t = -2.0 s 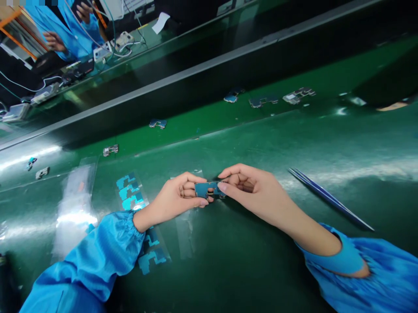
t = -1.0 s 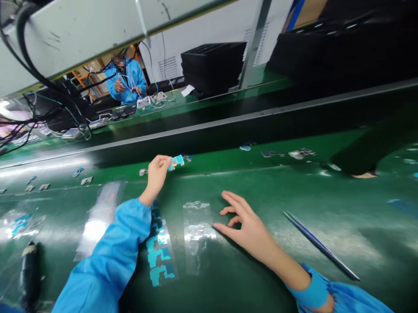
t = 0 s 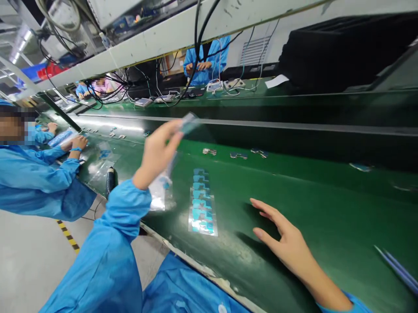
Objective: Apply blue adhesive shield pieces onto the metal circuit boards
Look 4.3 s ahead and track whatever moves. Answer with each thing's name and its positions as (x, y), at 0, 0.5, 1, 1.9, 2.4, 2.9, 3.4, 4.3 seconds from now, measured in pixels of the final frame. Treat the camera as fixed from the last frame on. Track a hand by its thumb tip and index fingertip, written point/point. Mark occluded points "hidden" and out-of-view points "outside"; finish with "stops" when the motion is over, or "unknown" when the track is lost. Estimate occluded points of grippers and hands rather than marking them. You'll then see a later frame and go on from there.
empty clear backing film: (187, 126) (159, 182) (157, 169) stops
clear sheet of blue adhesive shields: (202, 203) (208, 205) (246, 202) (247, 199) (252, 213) stops
metal circuit board: (209, 151) (209, 151) (209, 151) (209, 151) (232, 151) (259, 164) (271, 193) (273, 196)
blue adhesive shield piece: hidden hidden hidden hidden (288, 187) (296, 189) (273, 199) (270, 201)
left hand: (182, 142)/(185, 130) (151, 197)/(158, 183) (243, 241)/(257, 218) (245, 242)/(251, 225) (227, 156)/(227, 148) (253, 168)/(245, 162) (270, 208)/(260, 195) (270, 212)/(261, 198)
right hand: (249, 226)/(250, 203) (209, 226)/(215, 188) (248, 238)/(254, 201) (274, 221)/(269, 220) (305, 195)/(304, 197) (316, 195)/(309, 198) (291, 201)/(289, 206) (283, 201)/(284, 206)

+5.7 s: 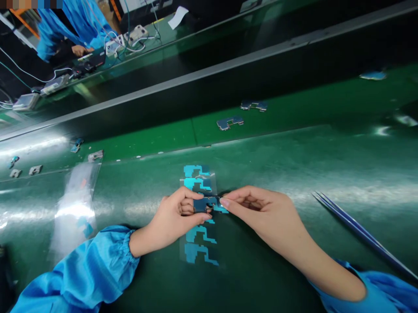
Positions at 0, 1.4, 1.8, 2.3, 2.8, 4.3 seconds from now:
clear sheet of blue adhesive shields: (199, 221) (199, 221) (199, 221) (199, 221) (199, 221) (190, 206)
metal circuit board: (206, 204) (203, 201) (201, 196) (205, 192) (201, 193) (206, 116)
blue adhesive shield piece: (208, 203) (201, 198) (198, 193) (204, 188) (201, 192) (206, 115)
left hand: (211, 219)/(201, 200) (210, 217)/(198, 198) (212, 220)/(198, 198) (202, 201)/(197, 200) (198, 201)/(198, 196) (205, 251)/(200, 219)
right hand: (221, 200)/(223, 205) (219, 201)/(221, 203) (216, 203)/(219, 202) (219, 199)/(219, 189) (209, 202)/(204, 188) (206, 249)/(192, 197)

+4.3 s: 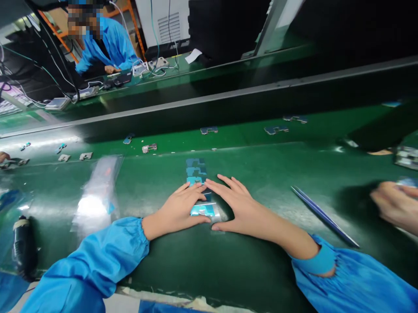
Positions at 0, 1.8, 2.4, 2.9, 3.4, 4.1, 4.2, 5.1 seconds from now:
clear sheet of blue adhesive shields: (200, 191) (172, 179) stops
blue adhesive shield piece: hidden (236, 140) (236, 155) (256, 158) (332, 162) (324, 164) (325, 163) (320, 147)
blue tweezers: (325, 217) (325, 217) (325, 217) (321, 208) outside outside outside outside
left hand: (211, 224)/(208, 202) (264, 158)/(249, 135) (251, 161)/(220, 144) (267, 159)/(244, 151) (370, 197)/(352, 170) (357, 191)/(348, 178) (362, 193)/(350, 174) (337, 159)/(332, 167)
right hand: (211, 226)/(203, 183) (239, 151)/(230, 150) (241, 163)/(240, 167) (340, 215)/(330, 212) outside outside/(408, 197) outside (417, 203)/(409, 202)

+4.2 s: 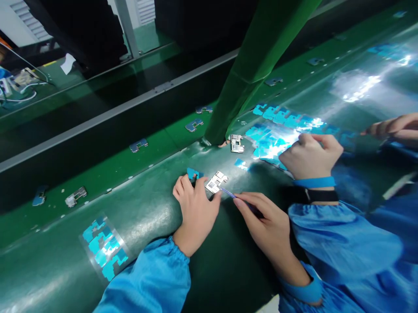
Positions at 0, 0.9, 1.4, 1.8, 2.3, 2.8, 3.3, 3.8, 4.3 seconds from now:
blue adhesive shield piece: (194, 175) (182, 168) (127, 153) (168, 182) (180, 181) stops
metal circuit board: (216, 182) (216, 183) (209, 191) (197, 202) stops
blue tweezers: (239, 200) (239, 201) (217, 200) (229, 208) (214, 207) (211, 204) stops
left hand: (217, 192)/(207, 181) (192, 178)/(194, 182) (156, 161)/(142, 154) (185, 202)/(174, 179) (191, 203)/(189, 186) (191, 200)/(192, 189) stops
right hand: (236, 201)/(232, 198) (232, 199)/(231, 198) (216, 203)/(215, 200) (224, 209)/(221, 204) (212, 206)/(211, 207) (211, 204)/(209, 205) stops

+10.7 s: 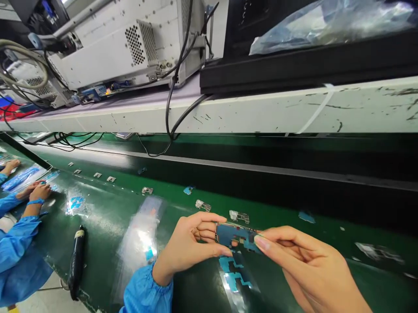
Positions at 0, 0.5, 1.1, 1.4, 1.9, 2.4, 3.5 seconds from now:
clear sheet of blue adhesive shields: (234, 273) (234, 273) (234, 273) (234, 273) (234, 273) (234, 273) (249, 303)
blue adhesive shield piece: (235, 237) (236, 239) (235, 239) (234, 239) (271, 221) outside hidden
metal circuit board: (234, 237) (235, 239) (236, 240) (235, 240) (234, 240) (204, 264) (204, 264)
left hand: (235, 260)/(226, 223) (238, 262)/(228, 226) (237, 264)/(225, 228) (236, 264)/(226, 229) (233, 258)/(221, 223) (198, 269)/(195, 257) outside
right hand: (255, 238)/(258, 240) (255, 241)/(258, 240) (254, 242)/(255, 241) (252, 240)/(253, 241) (281, 222)/(276, 216) outside outside

